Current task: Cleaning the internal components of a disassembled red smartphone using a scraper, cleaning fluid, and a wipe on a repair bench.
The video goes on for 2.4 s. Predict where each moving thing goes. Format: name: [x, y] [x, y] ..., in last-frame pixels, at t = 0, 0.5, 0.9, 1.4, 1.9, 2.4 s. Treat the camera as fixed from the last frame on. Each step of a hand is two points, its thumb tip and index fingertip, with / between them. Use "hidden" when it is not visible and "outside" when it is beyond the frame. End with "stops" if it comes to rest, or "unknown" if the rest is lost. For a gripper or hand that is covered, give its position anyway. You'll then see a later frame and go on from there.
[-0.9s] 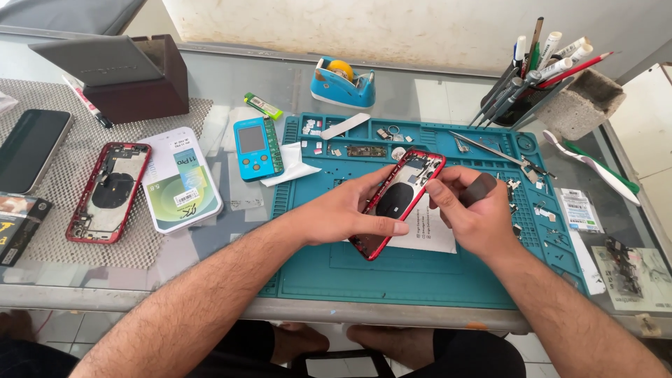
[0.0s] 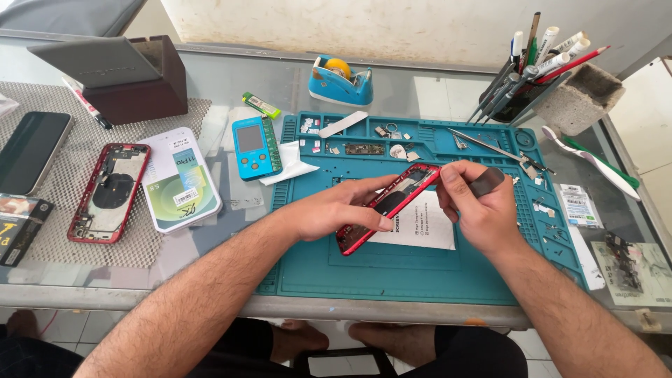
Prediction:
red smartphone housing: [387, 208] [391, 187] [390, 171] [389, 168] [361, 194] [359, 187]
left hand: [396, 225]/[410, 174] [405, 230]/[387, 144] [387, 218]/[379, 130] [381, 207]/[379, 126] [332, 217]/[398, 208] [344, 209]/[403, 180]
right hand: [447, 168]/[433, 191] [437, 174]/[435, 163] [429, 178]/[435, 155] [434, 174]/[435, 155] [443, 170]/[435, 161] [435, 177]/[427, 171]

